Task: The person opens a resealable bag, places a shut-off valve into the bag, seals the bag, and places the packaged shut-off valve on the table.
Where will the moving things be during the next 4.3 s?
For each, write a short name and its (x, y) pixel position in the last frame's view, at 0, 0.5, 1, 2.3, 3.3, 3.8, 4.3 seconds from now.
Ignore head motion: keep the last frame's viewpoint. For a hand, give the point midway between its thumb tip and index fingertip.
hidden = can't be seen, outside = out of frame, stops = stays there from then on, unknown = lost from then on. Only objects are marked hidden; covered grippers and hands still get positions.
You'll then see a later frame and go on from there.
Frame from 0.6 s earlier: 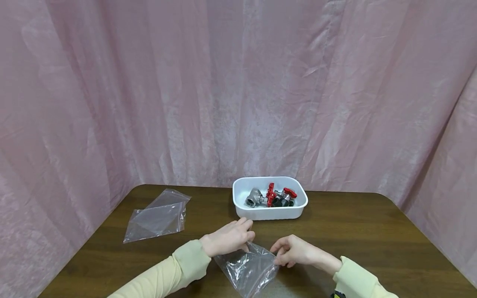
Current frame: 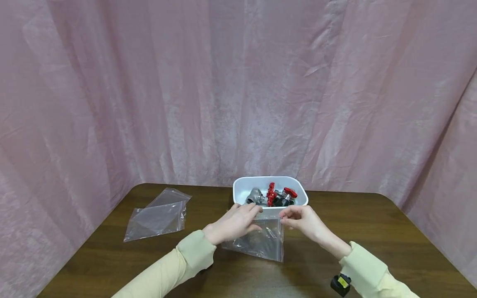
clear resealable plastic bag: (257, 238) (260, 219) (262, 219) (269, 222) (272, 228) stops
left hand: (259, 222) (261, 213) (261, 207) (267, 215) (266, 214) (261, 217) (259, 221)
right hand: (278, 219) (281, 208) (281, 212) (280, 202) (279, 203) (286, 186) (287, 183)

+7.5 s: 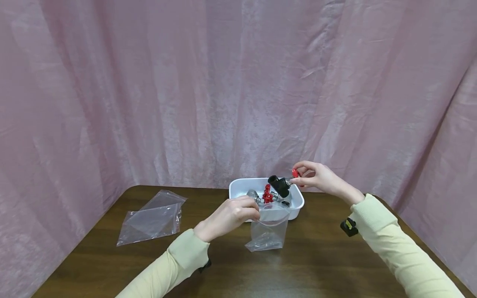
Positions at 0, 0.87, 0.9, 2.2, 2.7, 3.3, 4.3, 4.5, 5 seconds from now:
clear resealable plastic bag: (268, 229) (268, 230) (268, 230) (268, 233) (270, 236) (270, 245) stops
black shut-off valve with red handwheel: (285, 184) (279, 193) (279, 193) (274, 215) (277, 226) (276, 236) (273, 244) stops
left hand: (255, 217) (253, 215) (253, 214) (258, 218) (260, 219) (261, 228) stops
right hand: (290, 177) (286, 183) (286, 183) (272, 211) (270, 221) (270, 233) (267, 235) (271, 232) (286, 236)

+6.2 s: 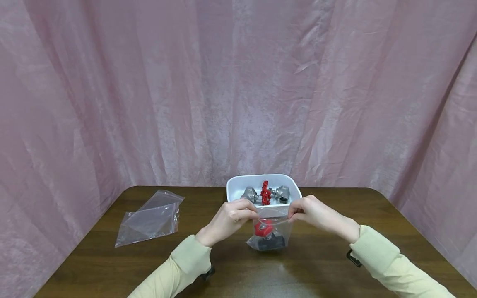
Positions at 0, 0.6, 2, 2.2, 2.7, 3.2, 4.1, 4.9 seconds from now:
left hand: (255, 217) (253, 212) (252, 209) (251, 207) (253, 207) (251, 198) (253, 202) (254, 204)
right hand: (286, 220) (284, 211) (282, 203) (284, 201) (287, 202) (287, 203) (289, 204) (284, 203)

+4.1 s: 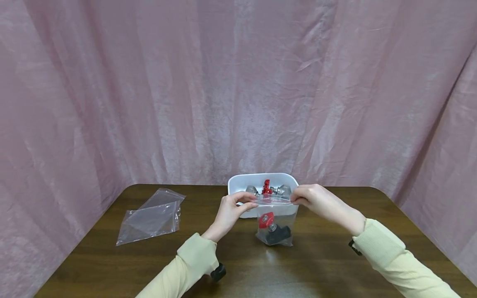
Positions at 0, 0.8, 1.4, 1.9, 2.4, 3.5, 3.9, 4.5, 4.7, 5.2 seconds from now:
right hand: (291, 203) (286, 203) (265, 204) (261, 207) (261, 207) (269, 207) (269, 206) (269, 205) (269, 206) (275, 206)

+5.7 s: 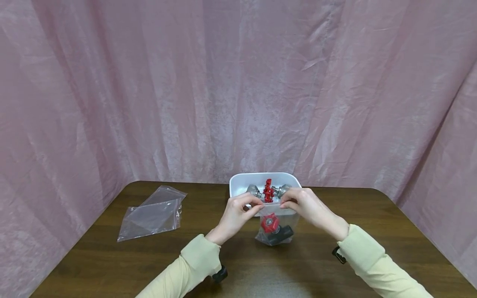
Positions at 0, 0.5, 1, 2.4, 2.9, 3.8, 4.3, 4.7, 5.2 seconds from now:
black shut-off valve with red handwheel: (276, 230) (276, 230) (277, 230) (276, 231) (278, 230) (278, 231) (276, 231) (279, 233) (287, 228)
left hand: (261, 206) (262, 206) (262, 207) (262, 207) (264, 212) (270, 221) (267, 217) (267, 218) (271, 216)
right hand: (278, 205) (281, 207) (284, 208) (294, 209) (295, 210) (292, 217) (293, 217) (291, 215) (297, 206)

